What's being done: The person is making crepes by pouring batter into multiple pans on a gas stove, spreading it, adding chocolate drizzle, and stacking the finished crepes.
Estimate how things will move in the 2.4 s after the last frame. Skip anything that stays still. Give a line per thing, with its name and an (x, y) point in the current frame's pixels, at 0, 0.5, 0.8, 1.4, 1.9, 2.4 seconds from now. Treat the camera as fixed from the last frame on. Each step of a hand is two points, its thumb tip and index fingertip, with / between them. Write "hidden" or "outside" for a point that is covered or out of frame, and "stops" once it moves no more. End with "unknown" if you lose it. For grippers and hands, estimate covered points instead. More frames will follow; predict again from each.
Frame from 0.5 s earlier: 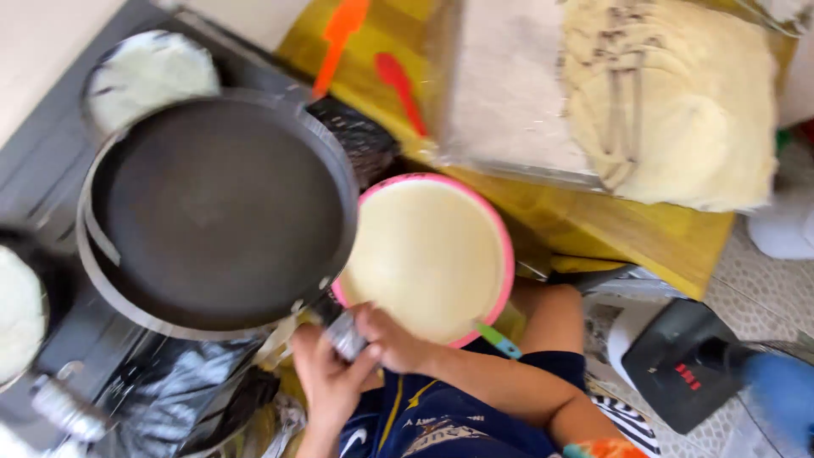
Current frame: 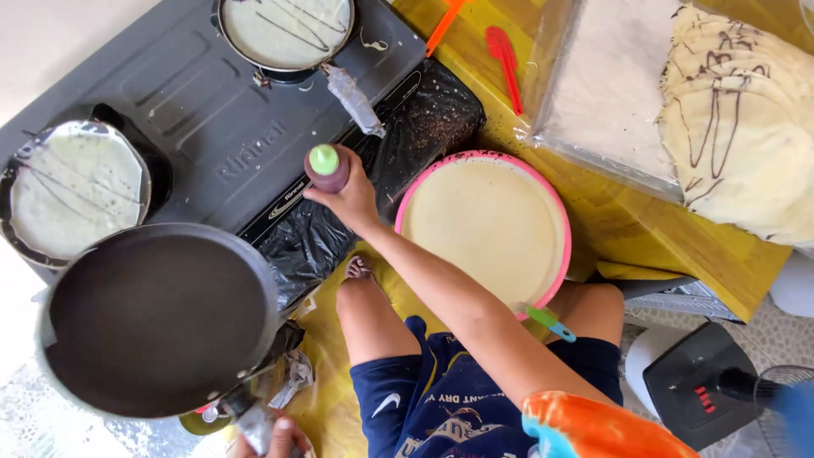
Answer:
black frying pan with wrapped handle: (159, 321) (481, 266) (520, 265) (364, 235) (231, 198) (703, 1)
chocolate squeeze bottle with green cap: (327, 168) (544, 302) (595, 322) (499, 216) (341, 180) (341, 180)
left hand: (286, 419)/(288, 421) (463, 361)/(447, 374) (493, 357)/(478, 366) (393, 357)/(387, 355) (378, 350)/(368, 364) (669, 118)/(653, 109)
right hand: (305, 194)/(337, 148) (521, 331)/(528, 279) (565, 339)/(579, 302) (479, 233)/(491, 173) (354, 213)/(358, 165) (737, 104)/(736, 101)

